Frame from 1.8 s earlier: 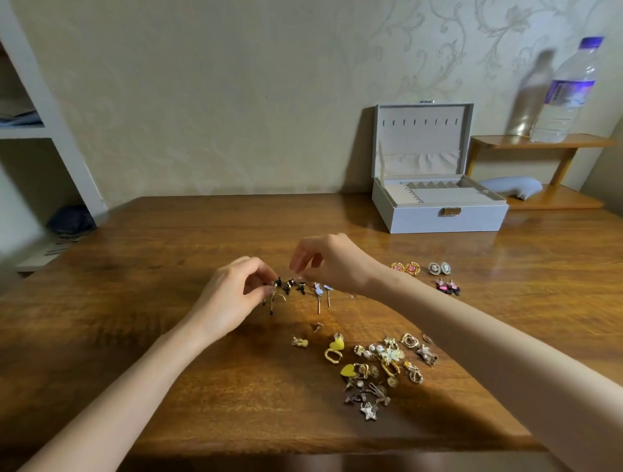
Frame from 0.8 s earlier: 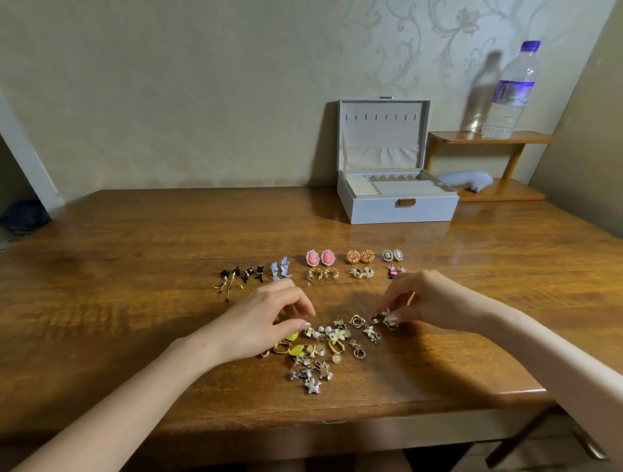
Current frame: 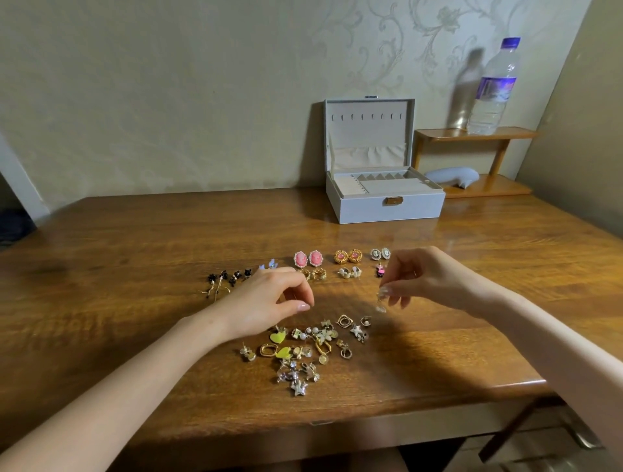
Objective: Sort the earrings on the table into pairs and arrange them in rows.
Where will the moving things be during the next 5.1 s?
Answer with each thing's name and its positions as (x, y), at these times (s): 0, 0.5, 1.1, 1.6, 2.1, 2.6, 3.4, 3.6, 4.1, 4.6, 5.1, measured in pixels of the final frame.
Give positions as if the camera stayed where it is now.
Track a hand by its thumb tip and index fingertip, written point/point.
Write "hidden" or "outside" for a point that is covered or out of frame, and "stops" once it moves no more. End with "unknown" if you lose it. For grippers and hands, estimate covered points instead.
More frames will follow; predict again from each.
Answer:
flower earring with pearl drops: (382, 302) (324, 288) (282, 277) (279, 283) (278, 283) (275, 282) (270, 285) (270, 286) (259, 292) (232, 303) (182, 329)
flower earring with pearl drops: (325, 334) (325, 334) (325, 334) (325, 334) (325, 334) (331, 331) (321, 277) (311, 278) (282, 270) (255, 277) (228, 303)
left hand: (312, 303)/(318, 302) (322, 285)/(320, 277) (282, 275)/(288, 267) (282, 267)/(282, 266) (278, 271)/(278, 268) (279, 267)/(282, 265) (266, 260)/(270, 256) (263, 260)/(268, 255) (261, 267)/(260, 260) (239, 283)/(237, 274) (192, 298)/(190, 293)
right hand: (380, 292)/(384, 288) (331, 280)/(328, 270) (307, 345)/(309, 328) (313, 333)/(319, 326) (323, 306)/(328, 299) (324, 343)/(320, 325) (320, 271)/(324, 274) (315, 270)/(312, 268) (283, 270)/(282, 271) (259, 284)/(249, 262) (227, 300)/(218, 281)

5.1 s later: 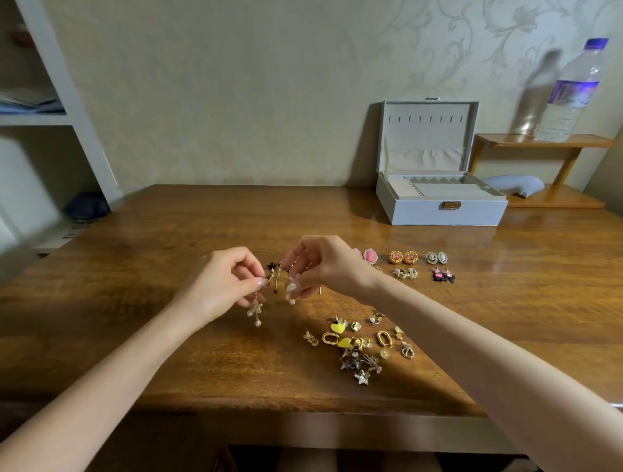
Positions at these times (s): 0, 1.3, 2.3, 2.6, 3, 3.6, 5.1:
flower earring with pearl drops: (256, 309) (249, 313) (240, 318) (247, 323) stops
flower earring with pearl drops: (292, 291) (283, 314) (284, 307) (283, 300) (286, 284) (293, 274) (286, 300)
left hand: (263, 282)/(262, 278) (249, 289)/(250, 287) (243, 323)/(247, 312) (272, 312)/(270, 292) (290, 305)/(284, 286) (286, 292)/(281, 284) (253, 299)/(230, 318)
right hand: (293, 288)/(286, 269) (287, 302)/(278, 290) (285, 295)/(271, 284) (285, 288)/(272, 275) (288, 276)/(277, 262) (296, 270)/(288, 259) (280, 274)/(282, 279)

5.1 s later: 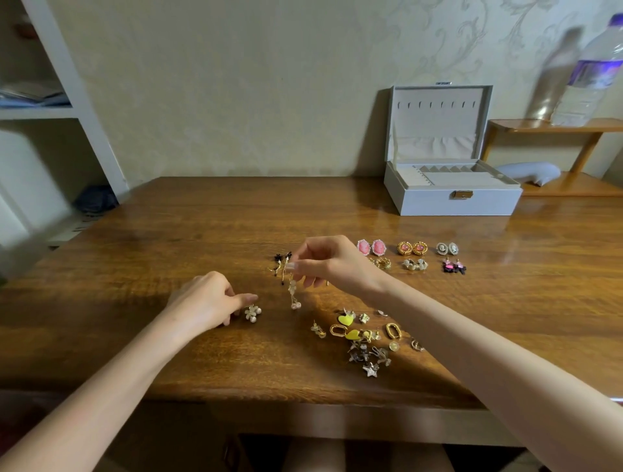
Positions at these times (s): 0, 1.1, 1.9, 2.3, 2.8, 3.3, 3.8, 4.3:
flower earring with pearl drops: (253, 312) (254, 345) (269, 313) (271, 301) (277, 308) stops
flower earring with pearl drops: (293, 291) (282, 343) (295, 308) (289, 300) (294, 310) stops
left hand: (260, 291)/(237, 309) (259, 313)/(258, 313) (279, 291)/(278, 289) (280, 282)/(281, 279) (303, 291)/(300, 288) (348, 344)/(345, 324) (353, 331)/(351, 327) (365, 335)/(365, 324)
right hand: (287, 265)/(289, 270) (276, 312)/(276, 310) (292, 285)/(296, 287) (290, 277)/(292, 282) (323, 278)/(320, 276) (376, 288)/(369, 282) (352, 315)/(347, 307) (357, 305)/(356, 303)

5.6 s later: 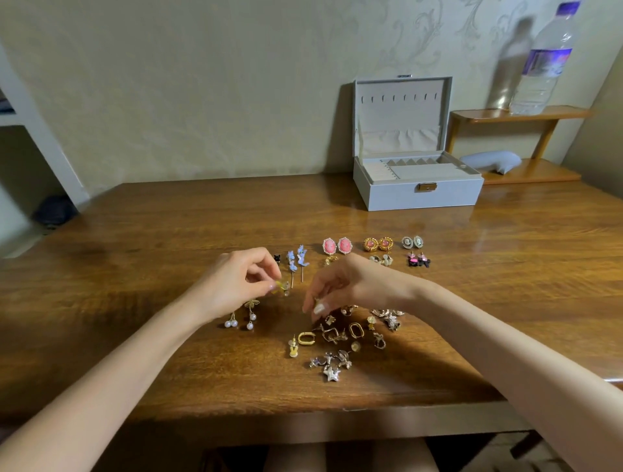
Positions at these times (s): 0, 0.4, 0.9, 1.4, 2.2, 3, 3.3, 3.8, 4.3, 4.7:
yellow heart earring: (281, 286) (283, 299) (288, 298) (288, 299) (288, 301) (278, 296) (279, 296) hidden hidden hidden
left hand: (277, 285)/(281, 279) (282, 292)/(290, 294) (287, 293)/(295, 288) (280, 288)/(287, 291) (296, 305)/(287, 293) (288, 289)/(281, 286) (287, 285)/(284, 279) (314, 330)/(308, 321) (307, 349)/(295, 339) (313, 346)/(302, 335)
right hand: (313, 308)/(305, 305) (310, 289)/(304, 291) (294, 300)/(298, 296) (298, 307)/(300, 304) (302, 294)/(307, 293) (294, 290)/(306, 286) (302, 287)/(308, 283) (321, 293)/(319, 292) (349, 287)/(348, 287) (364, 294)/(357, 292)

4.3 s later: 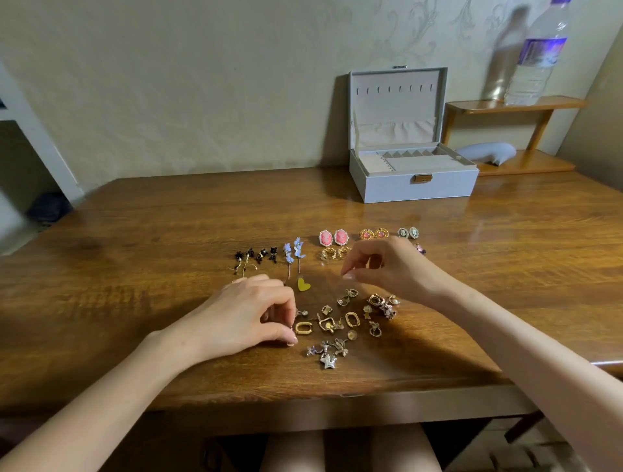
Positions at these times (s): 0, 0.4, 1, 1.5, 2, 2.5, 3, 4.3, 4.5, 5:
silver squiggle earring: hidden hidden hidden (318, 349) (311, 343) (300, 310) (296, 307) hidden hidden hidden
gold oval hoop earring: (303, 328) (303, 328) (303, 328) (303, 328) (303, 328) (303, 328) (303, 328) (343, 328) (343, 328) hidden
small gold charm earring: (291, 337) (291, 337) (291, 337) (291, 337) (291, 337) (291, 337) (291, 337) (294, 337) (294, 337) (361, 308)
bunch of gold and silver earrings: (361, 314) (361, 314) (361, 314) (361, 314) (361, 314) (361, 314) (361, 314) (365, 320) (364, 317) (374, 315)
left hand: (305, 338)/(292, 328) (311, 335)/(299, 324) (324, 346)/(315, 330) (323, 354)/(317, 343) (320, 337)/(315, 329) (305, 292)/(307, 291) (298, 287)/(301, 283) (292, 332)/(286, 328) (302, 346)/(290, 333) (370, 317)/(358, 304)
right hand: (345, 277)/(344, 277) (361, 284)/(353, 282) (352, 312)/(344, 304) (341, 352)/(330, 341) (347, 334)/(341, 322) (328, 344)/(317, 329) (330, 290)/(332, 283) (326, 293)/(324, 295) (351, 254)/(351, 255) (418, 256)/(411, 261)

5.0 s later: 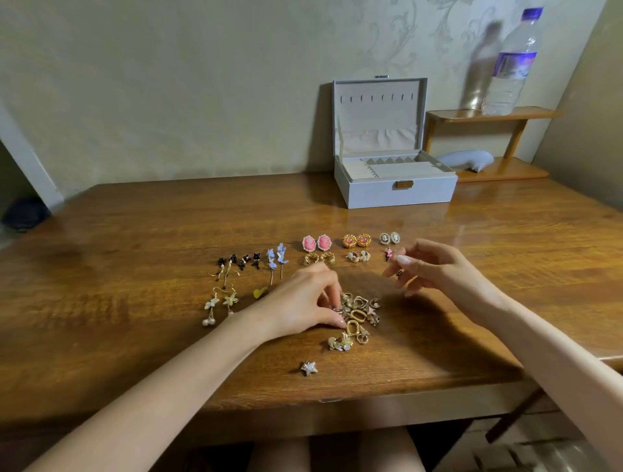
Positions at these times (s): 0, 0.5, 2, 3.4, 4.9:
silver squiggle earring: hidden hidden (268, 319) (263, 318) (257, 314)
silver squiggle earring: hidden hidden (294, 317) (281, 323) hidden
bunch of gold and silver earrings: (354, 320) (385, 291) (385, 291) (385, 291) (389, 305)
left hand: (350, 322)/(339, 309) (335, 283)/(331, 276) (272, 310)/(277, 296) (275, 302)/(267, 302) (389, 333)/(386, 287)
right hand: (397, 261)/(391, 265) (314, 355)/(312, 362) (294, 315)/(289, 307) (281, 299)/(286, 301) (405, 300)/(390, 285)

